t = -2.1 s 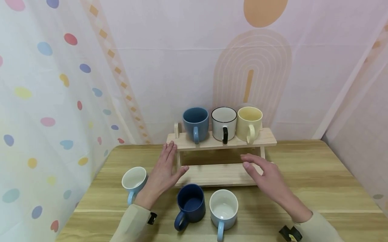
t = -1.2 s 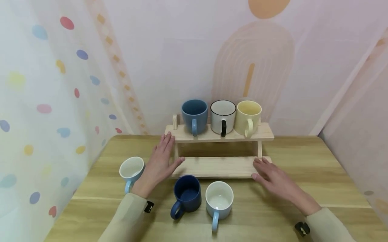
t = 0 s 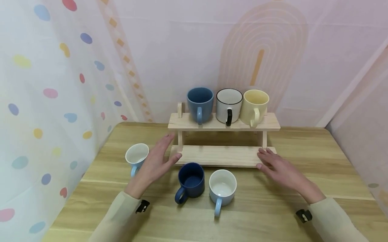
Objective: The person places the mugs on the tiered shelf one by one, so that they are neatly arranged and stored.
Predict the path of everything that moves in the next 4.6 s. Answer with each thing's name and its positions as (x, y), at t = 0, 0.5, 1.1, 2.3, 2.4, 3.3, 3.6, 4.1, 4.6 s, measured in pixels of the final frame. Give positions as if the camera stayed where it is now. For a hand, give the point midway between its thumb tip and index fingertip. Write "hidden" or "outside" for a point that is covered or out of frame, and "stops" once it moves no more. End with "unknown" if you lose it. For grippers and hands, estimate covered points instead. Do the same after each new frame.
navy blue mug: (192, 181) (192, 181) (192, 181) (189, 177) (188, 175) (189, 149) (190, 147) stops
left hand: (169, 144) (165, 167) (168, 189) (166, 191) (166, 188) (177, 163) (179, 160) (183, 158) (185, 157)

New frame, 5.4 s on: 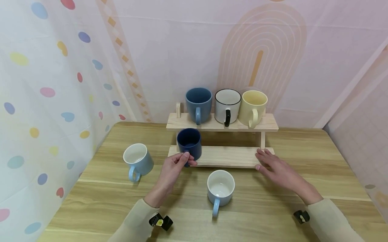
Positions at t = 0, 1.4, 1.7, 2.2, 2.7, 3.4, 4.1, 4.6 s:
light blue mug with white interior: (220, 189) (220, 189) (220, 189) (220, 189) (220, 189) (220, 189) (227, 188) (228, 184)
left hand: (183, 155) (167, 156) (167, 156) (169, 161) stops
right hand: (246, 160) (246, 159) (245, 166) (235, 190) (218, 206) (213, 209) (224, 207) (227, 200)

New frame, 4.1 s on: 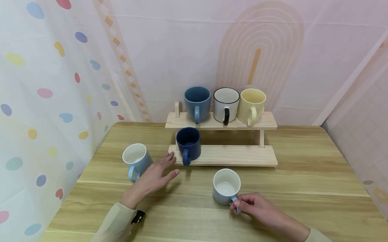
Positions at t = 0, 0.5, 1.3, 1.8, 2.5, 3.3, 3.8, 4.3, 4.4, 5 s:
light blue mug with white interior: (227, 187) (228, 183) (223, 151) (217, 144) (215, 144) stops
right hand: (224, 205) (227, 198) (214, 167) (207, 158) (202, 157) (202, 156) (202, 156) (209, 156) (211, 156) (239, 152)

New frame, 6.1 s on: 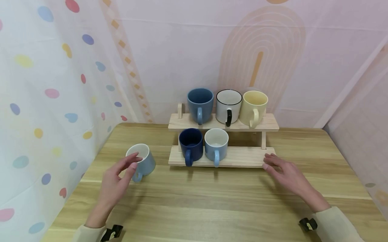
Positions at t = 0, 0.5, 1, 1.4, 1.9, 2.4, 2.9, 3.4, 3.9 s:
light blue mug with white interior: (141, 161) (141, 161) (141, 161) (141, 161) (140, 162) (145, 160) (158, 151) (187, 147) (217, 147)
left hand: (130, 158) (113, 162) (119, 169) (129, 173) (128, 175) (133, 174) (149, 169) (177, 170) (208, 171)

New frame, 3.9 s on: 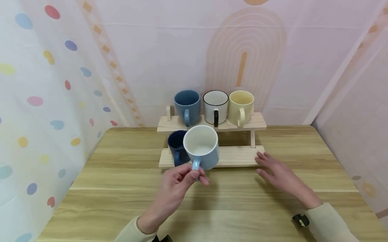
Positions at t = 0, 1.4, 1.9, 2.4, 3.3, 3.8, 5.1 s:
light blue mug with white interior: (201, 148) (235, 147) (234, 146) stops
left hand: (194, 173) (235, 164) (233, 162) (233, 160) (233, 160) (232, 159) (226, 160)

